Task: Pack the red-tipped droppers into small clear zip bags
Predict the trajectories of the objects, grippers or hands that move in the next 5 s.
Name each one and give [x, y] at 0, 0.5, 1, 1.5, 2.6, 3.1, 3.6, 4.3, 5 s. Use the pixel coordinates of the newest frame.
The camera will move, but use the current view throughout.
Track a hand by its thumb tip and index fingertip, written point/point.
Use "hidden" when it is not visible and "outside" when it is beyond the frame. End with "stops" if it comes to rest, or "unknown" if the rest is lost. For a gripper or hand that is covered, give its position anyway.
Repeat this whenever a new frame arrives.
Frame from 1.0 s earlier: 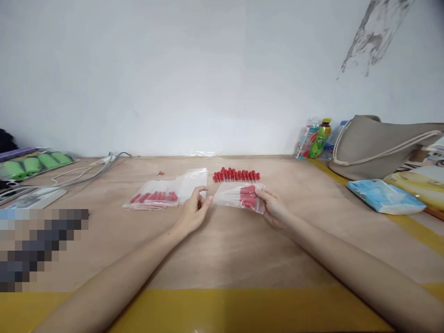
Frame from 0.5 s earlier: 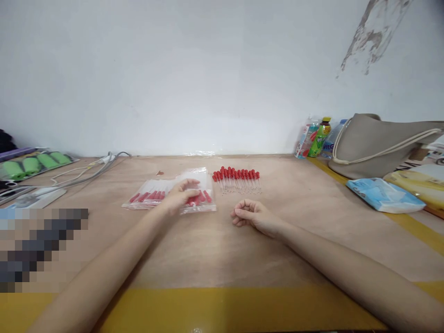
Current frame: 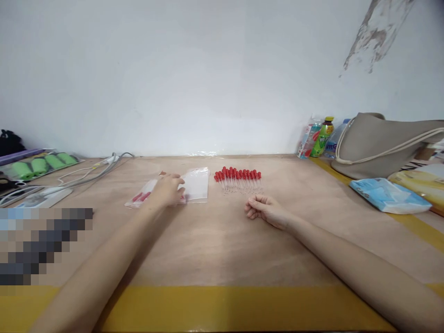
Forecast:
small clear zip bag: hidden [195, 186] [235, 206] [235, 212] [237, 210] [235, 209] [236, 212] [238, 209] [240, 210]
red-tipped dropper: [259, 179] [259, 179] [259, 179] [259, 177] [264, 197] [255, 208] [250, 214] [246, 216] [241, 218]
left hand: [184, 189]/[185, 186] [199, 190]/[199, 195] [221, 225]/[230, 210] [226, 230]/[237, 220] [226, 226]/[238, 214] [226, 227]/[238, 211] [227, 226]/[236, 214] [228, 224]/[236, 210] [225, 221]/[235, 213]
right hand: [248, 201]/[249, 206] [250, 202]/[252, 207] [262, 188]/[261, 187] [257, 179]/[261, 181] [262, 199]/[262, 197] [255, 214]/[254, 212] [253, 211]/[253, 205] [253, 209]/[259, 209] [258, 181]/[260, 181]

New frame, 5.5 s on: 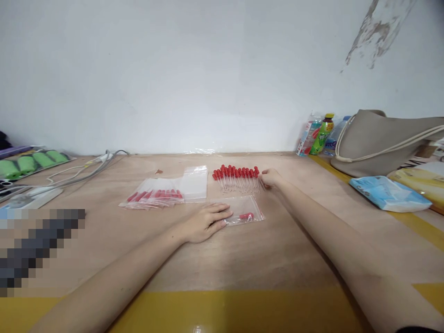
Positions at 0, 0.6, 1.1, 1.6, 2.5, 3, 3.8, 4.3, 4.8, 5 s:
red-tipped dropper: [257, 177] [270, 192] [247, 211] [242, 214] [242, 214] [242, 214] [242, 214] [242, 214] hidden hidden
red-tipped dropper: hidden [262, 182] [262, 182] [262, 182] [266, 192] [245, 208] [241, 210] [241, 210] hidden hidden
red-tipped dropper: hidden hidden hidden hidden [253, 177] [253, 177] [253, 177] [266, 177] [269, 191] [265, 194]
right hand: [254, 176]/[257, 172] [265, 193]/[275, 184] [255, 212]/[253, 209] [259, 198]/[258, 198] [270, 188]/[273, 182] [251, 207]/[254, 206] [249, 181]/[253, 181] [262, 179]/[265, 170] [266, 190]/[275, 186] [266, 190]/[272, 187]

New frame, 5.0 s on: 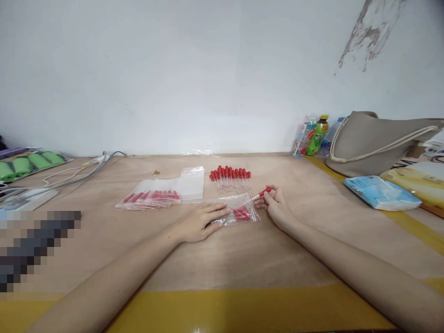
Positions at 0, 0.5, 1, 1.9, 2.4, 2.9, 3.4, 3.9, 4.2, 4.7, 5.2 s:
red-tipped dropper: [261, 194] [246, 201] [237, 205] [236, 206] [236, 206] [236, 206] hidden hidden hidden hidden hidden
red-tipped dropper: hidden hidden [249, 178] [249, 178] [249, 178] [260, 171] [266, 187] [251, 198] [248, 199] [242, 199] [238, 204]
right hand: [262, 190]/[268, 187] [251, 202]/[250, 199] [241, 202]/[243, 202] [248, 195]/[251, 199] [252, 180]/[254, 180] [254, 175]/[257, 166] [263, 188]/[271, 184] [254, 202]/[253, 198] [249, 200]/[244, 198] [249, 197]/[245, 197] [252, 195]/[248, 196]

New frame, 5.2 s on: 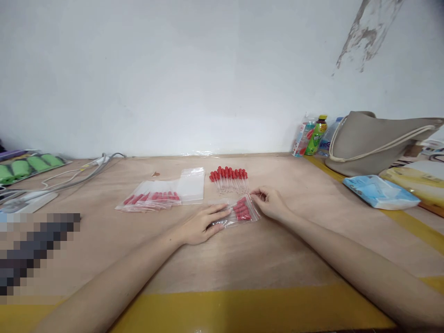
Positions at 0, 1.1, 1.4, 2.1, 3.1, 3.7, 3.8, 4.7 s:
small clear zip bag: [237, 211] [238, 212] [238, 212] [238, 197] [178, 192] stops
small clear zip bag: hidden hidden hidden [192, 187] [237, 215] [236, 216] [236, 215] [232, 213]
red-tipped dropper: hidden hidden [245, 177] [245, 177] hidden [248, 177] [247, 177] [265, 190]
left hand: [222, 226]/[232, 212] [223, 226]/[233, 212] [223, 227]/[234, 213] [196, 195]/[195, 200] [215, 228]/[229, 225] [219, 226]/[228, 216] [219, 226]/[228, 215] [213, 223]/[222, 213]
right hand: [252, 196]/[248, 197] [247, 200]/[250, 193] [243, 204]/[246, 206] [253, 187]/[249, 187] [224, 185]/[227, 188] [245, 179]/[250, 183] [245, 179]/[250, 183] [262, 190]/[272, 184]

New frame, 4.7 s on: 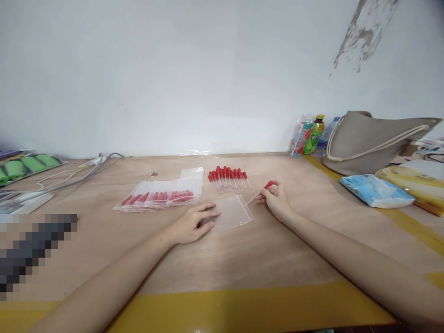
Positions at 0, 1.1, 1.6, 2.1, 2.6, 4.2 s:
red-tipped dropper: [264, 190] [244, 211] [242, 217] stops
red-tipped dropper: [245, 179] [245, 179] [245, 179] [252, 177] [266, 193] [242, 216]
left hand: [212, 223]/[221, 213] [220, 230]/[227, 210] stops
right hand: [260, 190]/[270, 183] [252, 214]/[255, 208] [253, 196]/[252, 198] [252, 182]/[254, 175] [263, 192]/[271, 189] [240, 181]/[242, 179]

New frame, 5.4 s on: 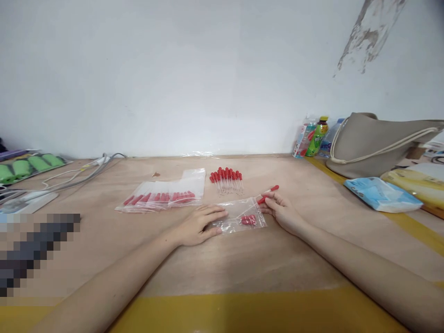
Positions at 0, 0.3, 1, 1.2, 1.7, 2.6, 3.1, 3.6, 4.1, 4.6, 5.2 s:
red-tipped dropper: [259, 203] [246, 214] [242, 215] [242, 215] [242, 215] hidden hidden hidden hidden hidden hidden
red-tipped dropper: [270, 190] [270, 190] [288, 203] [286, 204] [261, 207] [241, 212] [241, 212] [241, 212] [241, 212] hidden hidden
red-tipped dropper: hidden hidden hidden hidden [241, 180] [241, 180] [240, 178] [274, 189] [281, 191] [258, 199] [243, 206]
right hand: [264, 198]/[264, 196] [254, 213]/[251, 212] [291, 208]/[294, 208] [290, 207]/[292, 207] [265, 209]/[264, 208] [251, 190]/[252, 189] [237, 183]/[240, 179] [266, 193]/[276, 178] [276, 191]/[286, 183] [260, 198]/[263, 196] [250, 205]/[253, 204]

